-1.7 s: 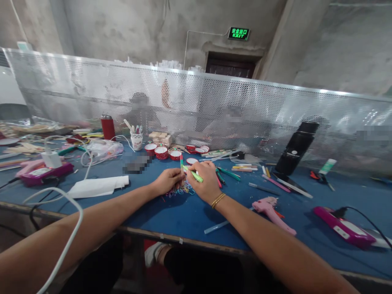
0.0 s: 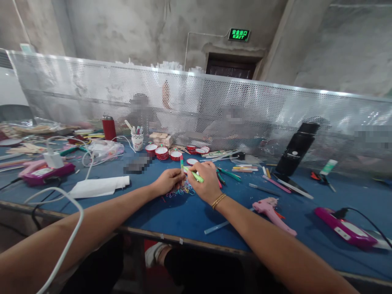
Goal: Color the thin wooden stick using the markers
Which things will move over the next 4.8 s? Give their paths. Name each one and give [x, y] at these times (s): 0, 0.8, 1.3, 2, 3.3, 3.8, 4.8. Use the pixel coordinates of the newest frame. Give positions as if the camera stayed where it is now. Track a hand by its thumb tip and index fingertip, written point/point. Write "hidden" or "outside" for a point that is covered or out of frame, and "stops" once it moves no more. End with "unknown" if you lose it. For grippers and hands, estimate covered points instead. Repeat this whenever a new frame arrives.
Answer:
thin wooden stick with colored bands: [182, 166] [182, 165] [182, 165] [182, 165] [174, 161] [176, 164] [178, 167]
left hand: [188, 174]/[183, 182] [188, 174]/[184, 182] [187, 174]/[183, 182] [188, 174]/[183, 182] [182, 169]/[178, 174] [184, 175]/[179, 178] [185, 179]/[180, 183]
right hand: [189, 172]/[190, 174] [188, 172]/[189, 174] [189, 171]/[190, 173] [188, 172]/[189, 174] [188, 173]/[184, 169] [188, 174]/[182, 169] [185, 176]/[184, 178]

